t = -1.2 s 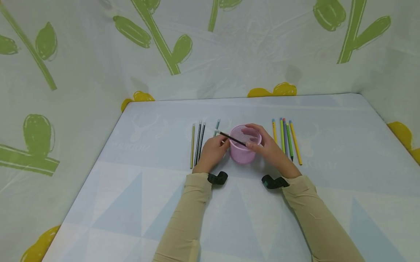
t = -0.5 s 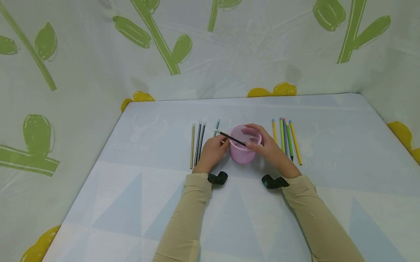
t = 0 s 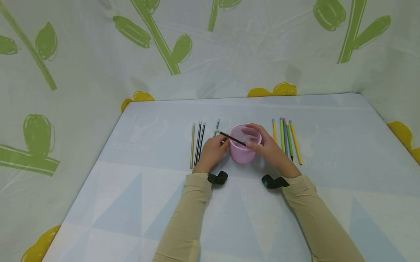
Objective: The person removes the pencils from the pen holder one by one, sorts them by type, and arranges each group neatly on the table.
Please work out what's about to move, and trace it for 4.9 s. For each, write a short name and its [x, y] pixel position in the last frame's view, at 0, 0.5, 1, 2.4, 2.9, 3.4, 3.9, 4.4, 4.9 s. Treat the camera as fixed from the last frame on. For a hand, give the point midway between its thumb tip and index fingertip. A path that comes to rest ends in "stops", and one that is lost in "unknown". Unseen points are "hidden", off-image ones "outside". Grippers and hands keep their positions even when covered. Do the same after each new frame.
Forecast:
left hand: [230, 140] [230, 140] [230, 140] [230, 139] [230, 139] [230, 138] [232, 137] [232, 136] [234, 128]

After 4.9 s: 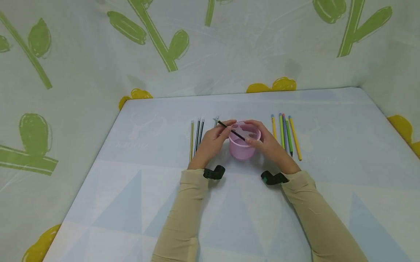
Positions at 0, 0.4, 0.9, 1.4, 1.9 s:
black pencil with white eraser: [230, 130] [228, 127] [222, 123] [216, 122] [215, 123]
left hand: [233, 124] [228, 124] [216, 118] [211, 116] [210, 114]

